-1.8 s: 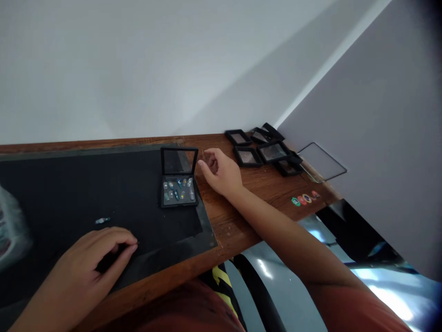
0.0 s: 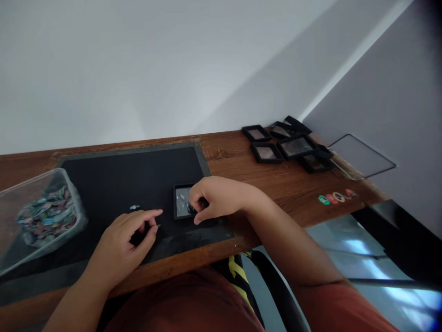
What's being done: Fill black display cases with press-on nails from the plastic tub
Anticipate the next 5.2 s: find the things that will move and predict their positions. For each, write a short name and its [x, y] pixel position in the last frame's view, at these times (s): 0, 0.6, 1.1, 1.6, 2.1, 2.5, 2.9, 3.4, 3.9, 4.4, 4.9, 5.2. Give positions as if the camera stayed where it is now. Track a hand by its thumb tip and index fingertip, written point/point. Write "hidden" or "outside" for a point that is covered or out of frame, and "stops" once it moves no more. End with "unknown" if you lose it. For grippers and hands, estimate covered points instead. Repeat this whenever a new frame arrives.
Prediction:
black display case with press-on nails: [188, 201] [189, 201] [188, 201] [190, 202] [194, 204] [195, 205] [196, 204] [198, 205] [197, 203] [201, 202] stops
left hand: [152, 227]/[161, 213] [156, 226]/[166, 217] [158, 227]/[171, 219] [163, 225]/[177, 215] [161, 227]/[179, 217] [162, 225]/[175, 212] [163, 224]/[173, 211] [159, 221]/[179, 207] [161, 218]/[181, 204] [162, 215]/[183, 201] [162, 216]/[182, 202] [159, 219]/[180, 207]
right hand: [197, 222]/[206, 212] [196, 223]/[204, 214] [197, 218]/[189, 210] [200, 223]/[195, 212] [204, 226]/[192, 211] [206, 227]/[196, 213] [206, 229]/[198, 211] [218, 232]/[190, 175] [211, 222]/[191, 183] [214, 225]/[192, 184] [216, 226]/[190, 183] [215, 226]/[188, 184]

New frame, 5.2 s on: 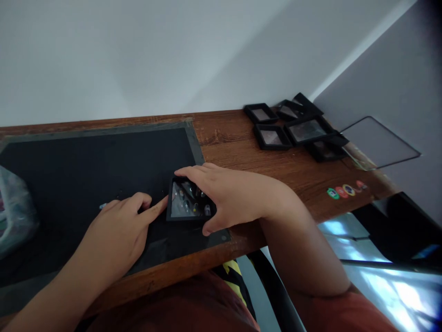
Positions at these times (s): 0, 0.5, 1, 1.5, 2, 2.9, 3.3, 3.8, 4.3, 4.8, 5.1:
black display case with press-on nails: [191, 198] [189, 196] [192, 198] [189, 201] [189, 201] [188, 200] [190, 201] [189, 201] [188, 198] [178, 170] [175, 158]
left hand: [137, 219]/[165, 203] [141, 215]/[169, 197] [138, 218]/[168, 203] [139, 215]/[161, 205] [145, 212]/[156, 207] [147, 212]/[157, 207] [146, 213]/[153, 205] [146, 212]/[149, 204] [141, 207]/[146, 202] [133, 202]/[139, 196] [138, 205]/[140, 200]
right hand: [206, 228]/[173, 176] [204, 228]/[173, 175] [205, 228]/[173, 177] [204, 230]/[173, 175] [202, 237]/[168, 176] [194, 246]/[180, 183] [219, 239]/[187, 158] [212, 231]/[181, 173] [206, 216]/[178, 170] [192, 192]/[182, 142] [184, 182]/[181, 134]

